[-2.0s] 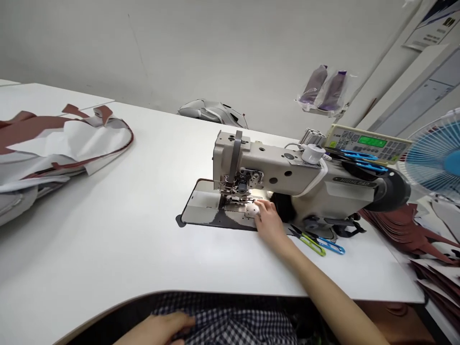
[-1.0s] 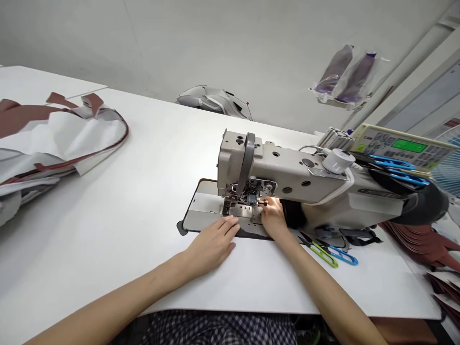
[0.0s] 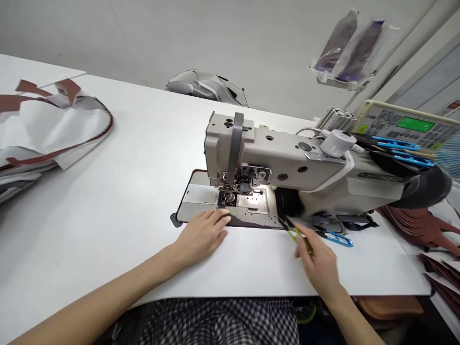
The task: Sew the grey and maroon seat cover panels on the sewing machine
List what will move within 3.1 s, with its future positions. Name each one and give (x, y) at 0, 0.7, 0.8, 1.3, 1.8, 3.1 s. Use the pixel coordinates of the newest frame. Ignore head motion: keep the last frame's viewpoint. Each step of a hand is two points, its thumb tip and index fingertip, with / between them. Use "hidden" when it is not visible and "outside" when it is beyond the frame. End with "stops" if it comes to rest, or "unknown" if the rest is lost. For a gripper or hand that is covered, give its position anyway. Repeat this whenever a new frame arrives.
green thread snips: (298, 236) (239, 204) (238, 207) (240, 203) (248, 203) (264, 208)
left hand: (227, 229)/(232, 221) (229, 222)/(232, 219) (229, 222)/(232, 218) (229, 222)/(234, 212) (230, 221)/(233, 208) (222, 239)/(215, 231)
right hand: (295, 236)/(289, 225) (241, 203)/(235, 200) (240, 202)/(235, 201) (243, 200)/(240, 199) (246, 202)/(242, 201) (255, 237)/(245, 239)

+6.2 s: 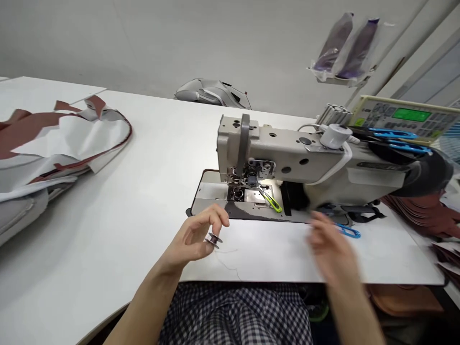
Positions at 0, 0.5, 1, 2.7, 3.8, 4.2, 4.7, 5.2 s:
metal bobbin: (214, 240) (140, 225) (213, 236) (209, 233) (355, 252) hidden hidden hidden
left hand: (212, 247)/(212, 239) (136, 230)/(146, 227) (212, 244)/(211, 235) (210, 240)/(211, 218) (358, 267)/(357, 256) (412, 287)/(435, 266) (400, 256)/(387, 245) (401, 234)/(380, 237)

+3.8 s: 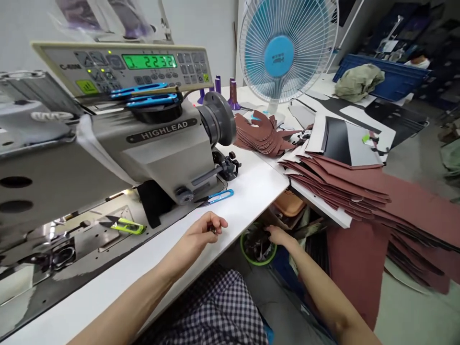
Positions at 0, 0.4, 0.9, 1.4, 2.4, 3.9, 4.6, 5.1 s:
left hand: (217, 241)/(218, 229) (263, 218)/(266, 191) (253, 198)/(250, 192) (240, 183)/(241, 190) (262, 234)/(261, 235) (250, 196)/(253, 196) (262, 220)/(271, 223) (260, 218)/(269, 221)
right hand: (258, 229)/(259, 231) (263, 188)/(249, 194) (224, 141)/(229, 151) (234, 153)/(231, 157) (215, 143)/(219, 147) (229, 156)/(233, 156) (223, 149)/(225, 148) (230, 153)/(233, 152)

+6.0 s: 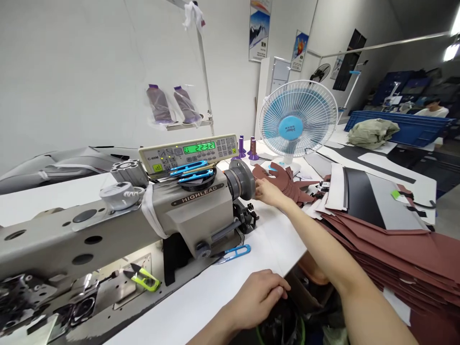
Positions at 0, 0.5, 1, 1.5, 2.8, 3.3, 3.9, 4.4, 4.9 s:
blue thread snips: (234, 253) (234, 253) (234, 253) (234, 253) (260, 222) (265, 249) stops
metal bobbin: hidden hidden hidden hidden hidden outside hidden hidden (70, 328)
left hand: (283, 290)/(292, 297) (280, 294)/(290, 293) (280, 294)/(291, 293) (286, 300)/(294, 295) (212, 318)/(211, 344) outside outside outside (59, 339)/(60, 330)

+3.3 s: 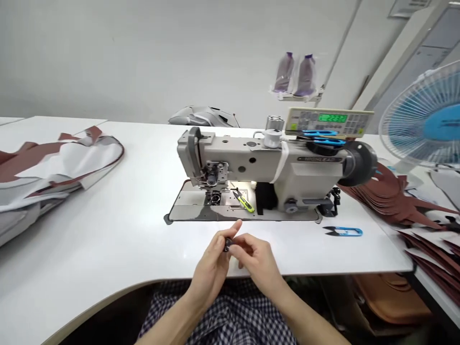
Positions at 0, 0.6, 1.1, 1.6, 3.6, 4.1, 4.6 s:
metal bobbin: (228, 244) hidden hidden (213, 199) stops
left hand: (224, 235)/(234, 233) (184, 219)/(188, 228) (192, 253)/(194, 260) (208, 201)/(207, 198) (200, 200)/(201, 198) (183, 184)/(188, 179) (184, 182)/(177, 170)
right hand: (234, 244)/(232, 248) (218, 197)/(218, 207) (216, 206)/(215, 204) (203, 241)/(201, 225) (298, 189)/(308, 176) (270, 204)/(270, 195) (266, 210)/(268, 203)

